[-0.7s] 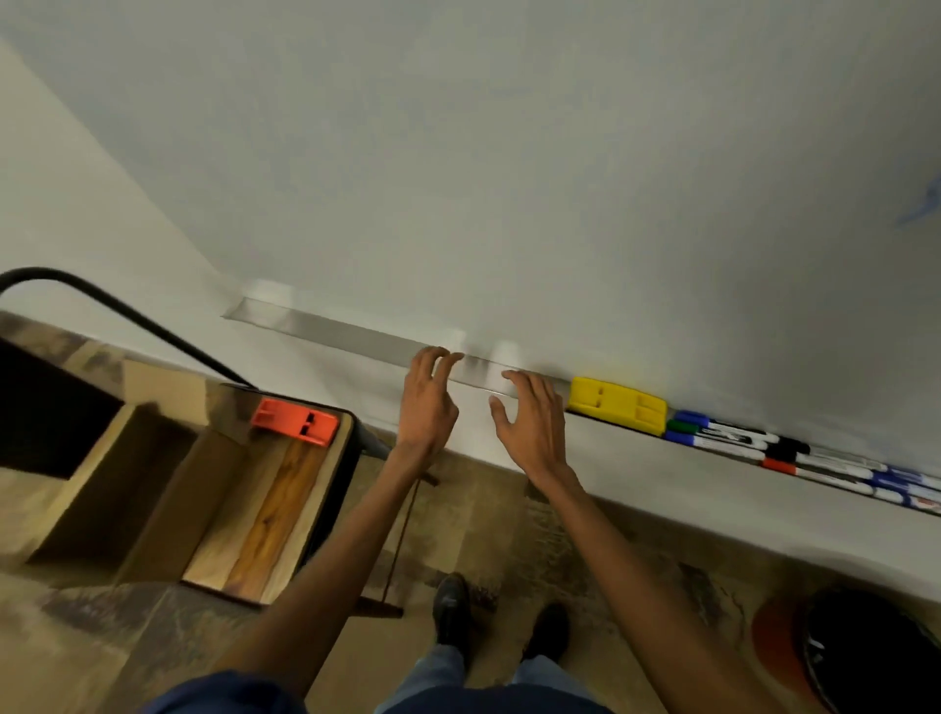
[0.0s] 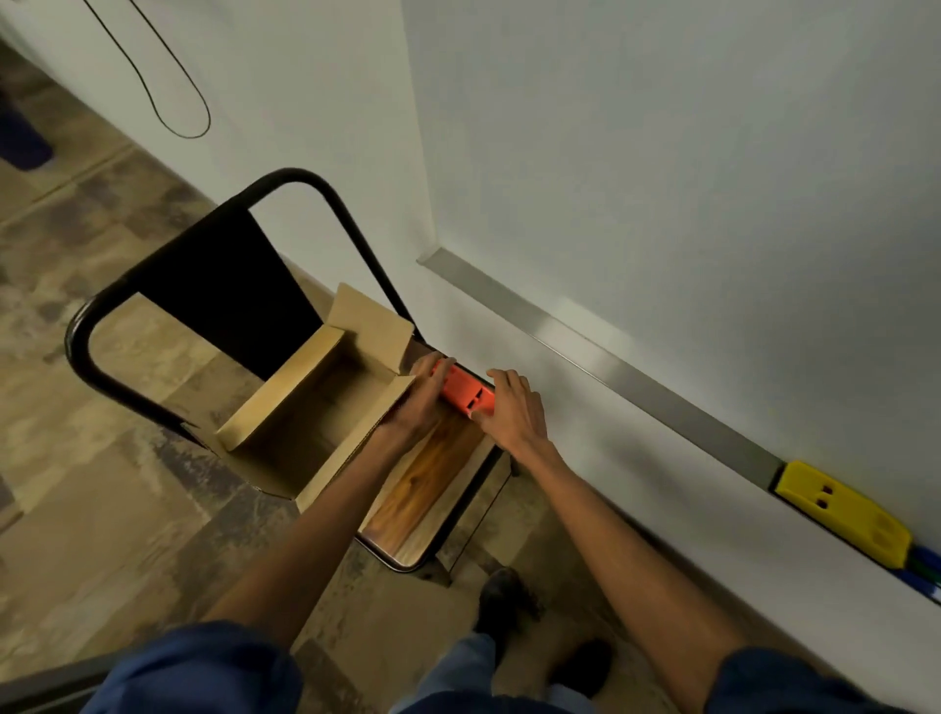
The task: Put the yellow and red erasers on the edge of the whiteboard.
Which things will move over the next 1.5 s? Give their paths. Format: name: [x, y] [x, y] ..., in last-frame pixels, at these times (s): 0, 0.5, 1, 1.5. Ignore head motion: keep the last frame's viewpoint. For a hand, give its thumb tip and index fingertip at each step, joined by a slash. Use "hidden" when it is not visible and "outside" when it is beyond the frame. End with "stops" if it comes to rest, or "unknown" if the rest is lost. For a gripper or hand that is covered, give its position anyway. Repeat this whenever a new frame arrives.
red whiteboard eraser: [463, 389] [474, 393] [660, 380] [767, 448]
left hand: [444, 401]/[450, 361] [463, 404]/[472, 372] [624, 389]/[646, 354] [726, 453]/[751, 421]
right hand: [471, 414]/[490, 373] [480, 418]/[490, 378] [652, 411]/[678, 367] [751, 479]/[788, 439]

